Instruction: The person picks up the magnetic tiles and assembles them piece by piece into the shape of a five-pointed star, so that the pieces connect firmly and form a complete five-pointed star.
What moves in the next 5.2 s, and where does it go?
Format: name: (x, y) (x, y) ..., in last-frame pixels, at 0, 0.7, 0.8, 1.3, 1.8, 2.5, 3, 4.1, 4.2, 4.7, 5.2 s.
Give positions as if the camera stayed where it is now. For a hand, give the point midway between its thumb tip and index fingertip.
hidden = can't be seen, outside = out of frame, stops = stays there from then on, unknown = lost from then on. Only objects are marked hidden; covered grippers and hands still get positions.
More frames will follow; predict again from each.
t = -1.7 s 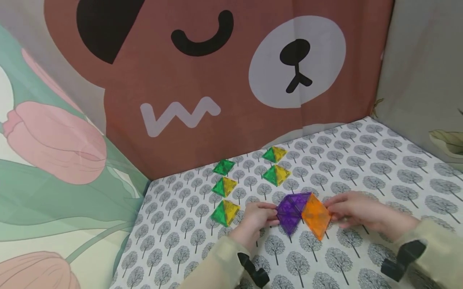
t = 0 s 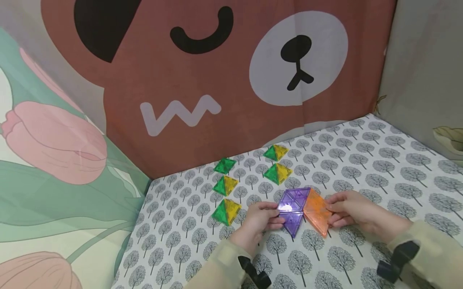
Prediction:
purple and orange magnetic tile assembly: (305, 210) (304, 210) (304, 210) (303, 210) (303, 211) (300, 215) (291, 222) stops
left hand: (282, 210) (281, 210) (281, 209) (281, 211) (282, 213) (280, 218) (280, 220) (201, 195) (201, 199) (208, 203) (211, 205)
right hand: (329, 207) (327, 207) (326, 208) (324, 208) (323, 209) (322, 212) (326, 214) (292, 176) (274, 180) (246, 192) (245, 196)

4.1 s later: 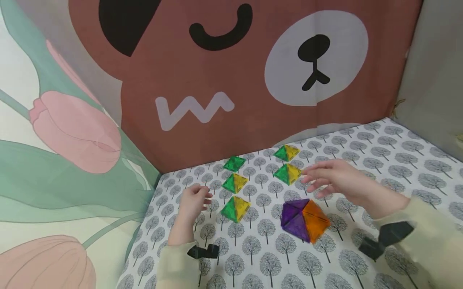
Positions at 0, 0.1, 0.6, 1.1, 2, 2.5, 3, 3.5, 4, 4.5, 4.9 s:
green and yellow tile pyramid: (235, 209) (235, 209) (235, 209) (235, 209) (236, 214) (239, 205) (270, 189) (293, 192) (297, 193) stops
left hand: (211, 191) (211, 195) (217, 200) (220, 201) (229, 213) (232, 202) (258, 189) (280, 191) (286, 194) stops
right hand: (304, 176) (286, 179) (255, 190) (254, 194) (248, 207) (251, 194) (284, 182) (305, 186) (310, 189) (309, 191) (307, 193)

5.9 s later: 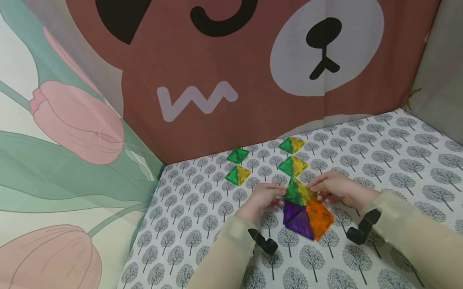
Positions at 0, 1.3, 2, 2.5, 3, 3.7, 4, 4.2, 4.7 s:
green and yellow tile pyramid: (237, 175) (237, 175) (238, 184) (243, 186) (270, 190) (318, 192) (320, 193) (320, 193) (321, 197)
left hand: (288, 190) (222, 172) (229, 184) (233, 186) (258, 193) (302, 181) (308, 178) (310, 178) (313, 183)
right hand: (310, 189) (255, 165) (253, 176) (257, 177) (285, 179) (336, 197) (338, 202) (338, 203) (335, 210)

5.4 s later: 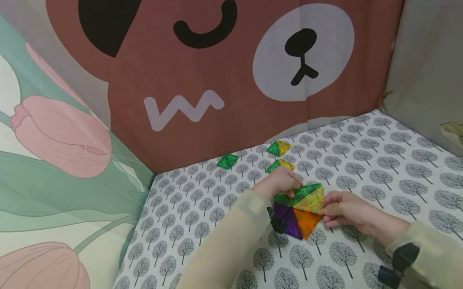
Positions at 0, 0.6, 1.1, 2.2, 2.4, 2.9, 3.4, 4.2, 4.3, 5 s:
purple and orange magnetic tile assembly: (299, 221) (299, 221) (299, 221) (291, 220) (286, 220) (279, 218) stops
green and yellow tile pyramid: (282, 200) (282, 200) (282, 200) (278, 196) (272, 198) (264, 203) stops
green and yellow tile pyramid: (309, 198) (311, 200) (311, 203) (304, 198) (298, 195) (286, 193) stops
left hand: (304, 186) (307, 188) (308, 189) (265, 183) (263, 187) (249, 181) (264, 157) (265, 164) (266, 167) (269, 165)
right hand: (322, 211) (323, 213) (322, 213) (317, 197) (310, 193) (301, 171) (302, 159) (300, 160) stops

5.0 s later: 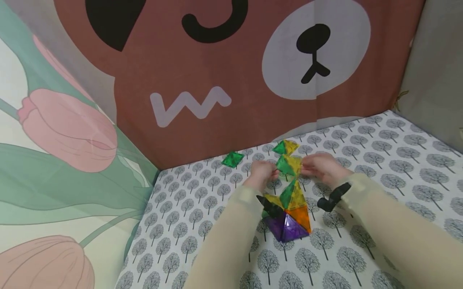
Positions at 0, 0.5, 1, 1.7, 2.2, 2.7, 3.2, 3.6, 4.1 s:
green and yellow tile pyramid: (289, 166) (291, 173) (297, 198) (312, 219) stops
left hand: (276, 165) (277, 176) (285, 207) (308, 233) (314, 236) (315, 234) (315, 236) (301, 228) unknown
right hand: (305, 161) (306, 166) (311, 188) (316, 205) (316, 204) (314, 205) (312, 203) (314, 201) unknown

